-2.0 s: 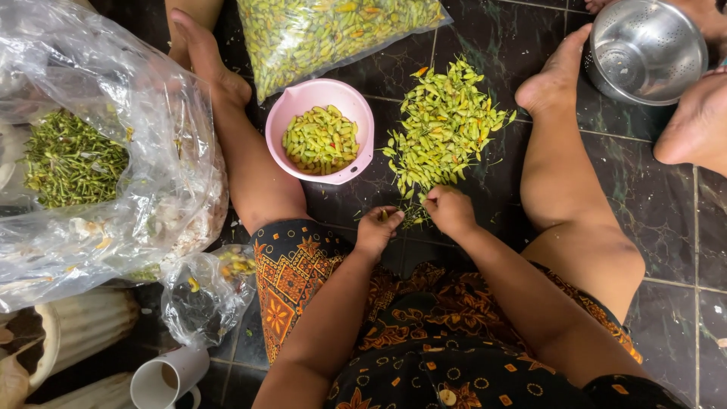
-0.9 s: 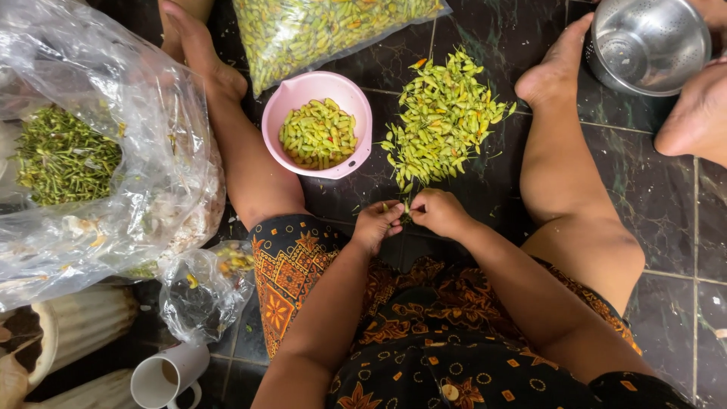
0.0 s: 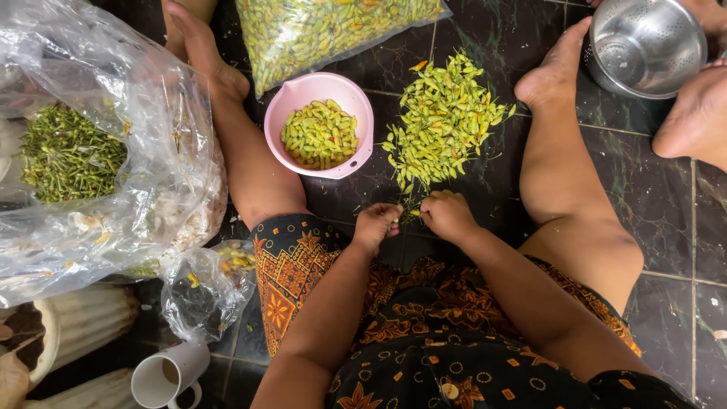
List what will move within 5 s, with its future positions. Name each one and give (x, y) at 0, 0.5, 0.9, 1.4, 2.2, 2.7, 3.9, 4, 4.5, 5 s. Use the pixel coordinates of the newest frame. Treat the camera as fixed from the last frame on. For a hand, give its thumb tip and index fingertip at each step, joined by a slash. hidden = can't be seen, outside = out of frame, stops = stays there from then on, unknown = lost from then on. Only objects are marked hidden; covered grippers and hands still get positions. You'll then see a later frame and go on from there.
left hand: (399, 209)/(396, 209) (396, 198)/(398, 203) (384, 196)/(385, 197) (356, 140)/(318, 109) (395, 220)/(398, 217) (407, 223)/(398, 222) (380, 202)/(379, 206) (381, 201)/(376, 207) (387, 185)/(391, 190) (376, 172)/(370, 162)
right hand: (423, 213)/(428, 214) (406, 207)/(404, 208) (410, 192)/(409, 196) (409, 199)/(410, 200) (406, 197)/(410, 196) (404, 211)/(405, 213) (395, 199)/(399, 196) (389, 202)/(395, 198) (396, 203)/(393, 206) (393, 176)/(400, 173)

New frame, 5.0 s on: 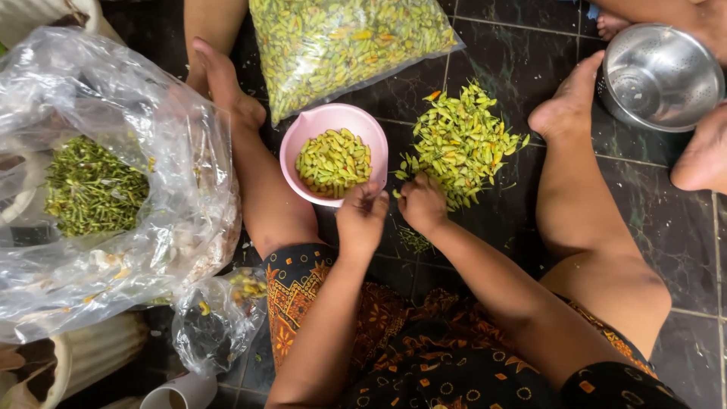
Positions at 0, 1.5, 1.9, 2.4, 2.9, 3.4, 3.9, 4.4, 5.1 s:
left hand: (384, 196)/(377, 187) (416, 234)/(412, 233) (404, 227)/(402, 224) (420, 245)/(416, 240) (400, 225)/(397, 228) (394, 226)/(399, 226) (400, 225)/(396, 227) (392, 231)/(394, 225) (408, 238)/(405, 232)
right hand: (400, 198)/(407, 194) (417, 239)/(423, 238) (415, 198)/(422, 196) (415, 233)/(417, 235) (412, 203)/(423, 205) (427, 227)/(421, 227) (403, 221)/(405, 218) (406, 242)/(405, 243) (406, 225)/(408, 227)

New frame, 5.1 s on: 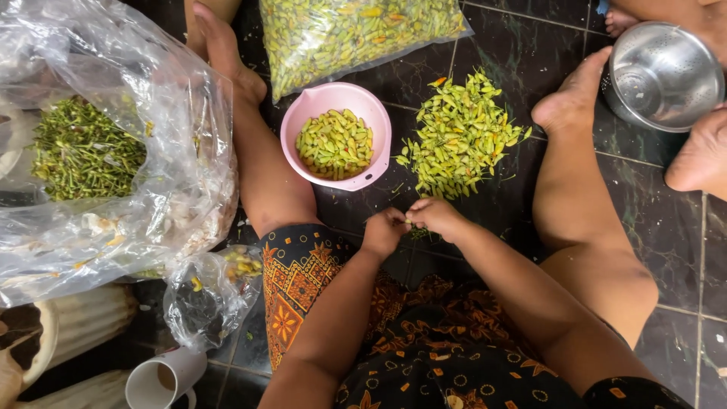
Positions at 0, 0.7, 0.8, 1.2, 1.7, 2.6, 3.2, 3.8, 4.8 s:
left hand: (409, 227)/(405, 221) (404, 219)/(400, 212) (410, 221)/(402, 215) (412, 223)/(411, 218) (400, 209)/(394, 210) (408, 216)/(399, 214) (398, 210)/(398, 210) (405, 214)/(402, 218) (420, 230)/(415, 224)
right hand: (408, 214)/(409, 217) (418, 194)/(412, 188) (418, 205)/(415, 200) (416, 204)/(414, 210) (406, 209)/(405, 205) (415, 219)/(415, 211) (429, 195)/(437, 194) (416, 228)/(414, 226) (418, 223)/(418, 223)

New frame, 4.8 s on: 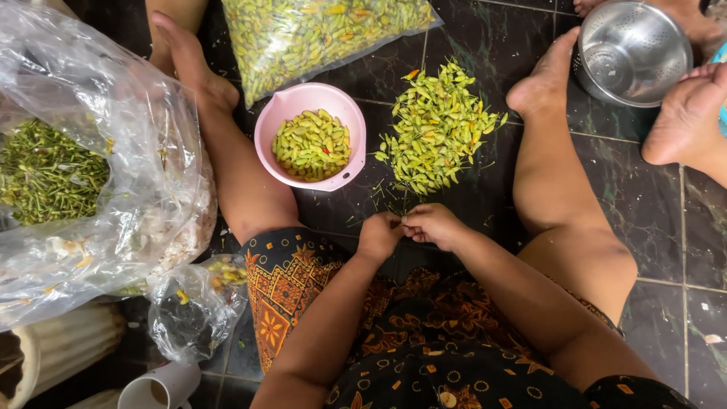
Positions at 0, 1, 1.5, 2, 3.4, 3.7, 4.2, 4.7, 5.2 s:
left hand: (405, 228)/(400, 223) (393, 213)/(390, 213) (397, 216)/(399, 214) (401, 215)/(395, 208) (377, 206)/(378, 207) (395, 206)/(389, 205) (371, 193)/(370, 199) (402, 225)/(399, 220) (384, 213)/(391, 208)
right hand: (403, 221)/(403, 222) (396, 221)/(397, 211) (413, 213)/(421, 208) (408, 197)/(412, 199) (404, 212)/(404, 206) (394, 217)/(397, 218) (387, 241)/(387, 241) (403, 213)/(403, 216) (424, 207)/(425, 205)

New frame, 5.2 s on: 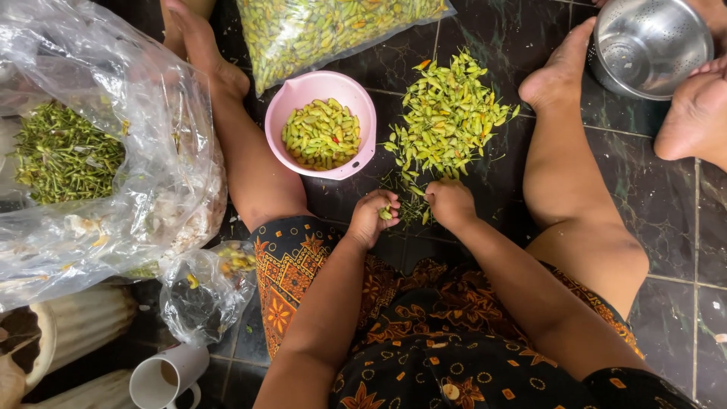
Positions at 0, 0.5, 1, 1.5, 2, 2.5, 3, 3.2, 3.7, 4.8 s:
green chili pepper: (425, 216) (421, 215) (418, 214) (406, 209) hidden hidden hidden hidden hidden hidden
left hand: (389, 201)/(395, 196) (408, 201)/(402, 200) (386, 184)/(387, 210) (404, 192)/(404, 205) (337, 113)/(313, 103) (412, 212)/(404, 206) (402, 207)/(400, 206) (394, 196)/(386, 194) (352, 184)/(372, 197) (372, 185)/(384, 197)
right hand: (429, 196)/(430, 194) (413, 208)/(412, 210) (425, 217)/(425, 214) (411, 215)/(410, 216) (408, 172)/(408, 168) (407, 200)/(408, 199) (407, 180)/(399, 169) (401, 175)/(401, 172) (385, 199)/(385, 203) (402, 203)/(408, 192)

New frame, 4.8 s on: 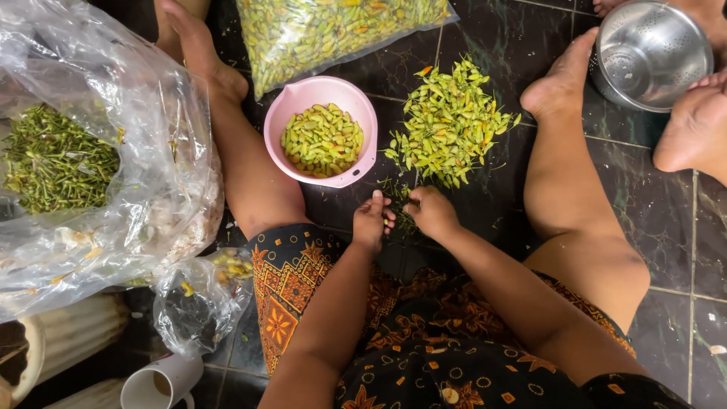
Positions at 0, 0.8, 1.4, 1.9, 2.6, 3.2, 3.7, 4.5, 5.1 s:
left hand: (377, 191)/(389, 203) (386, 194)/(385, 205) (385, 188)/(395, 198) (397, 193)/(401, 200) (391, 196)/(396, 208) (397, 200)/(402, 212) (377, 177)/(392, 191) (383, 191)/(394, 213) (387, 194)/(394, 208)
right hand: (407, 209)/(413, 199) (393, 233)/(396, 221) (449, 180)/(454, 168) (420, 207)/(423, 202) (408, 225)/(410, 226) (406, 220)/(406, 221) (403, 257)/(412, 251) (402, 243)/(397, 245) (399, 210)/(401, 207)

